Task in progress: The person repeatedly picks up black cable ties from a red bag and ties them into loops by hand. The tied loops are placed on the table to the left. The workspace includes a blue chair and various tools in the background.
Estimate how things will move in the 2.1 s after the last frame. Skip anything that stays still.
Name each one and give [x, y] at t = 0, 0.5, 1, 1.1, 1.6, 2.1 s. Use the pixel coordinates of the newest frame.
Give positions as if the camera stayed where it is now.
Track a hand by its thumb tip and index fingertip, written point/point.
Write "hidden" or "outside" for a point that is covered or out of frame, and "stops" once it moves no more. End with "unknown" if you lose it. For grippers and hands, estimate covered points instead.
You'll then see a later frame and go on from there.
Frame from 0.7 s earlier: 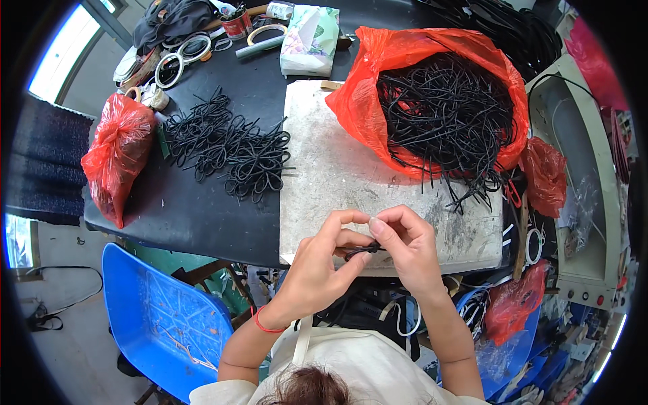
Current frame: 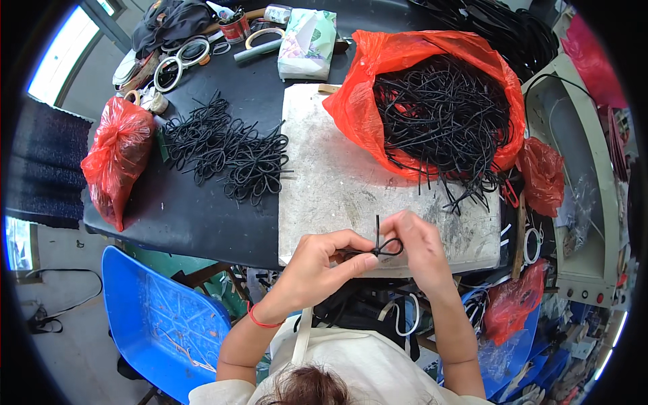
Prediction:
black cord tie: [377, 250] [377, 250] [377, 240] [378, 241] [381, 245] [366, 230]
left hand: [373, 258]/[372, 250] [376, 254]/[375, 254] [368, 250]/[370, 245] [370, 251]/[373, 246] [377, 255]/[379, 251] [360, 240]/[362, 235]
right hand: [383, 228]/[381, 233] [381, 231]/[384, 243] [389, 226]/[387, 236] [387, 229]/[385, 238] [387, 227]/[396, 249] [379, 232]/[375, 233]

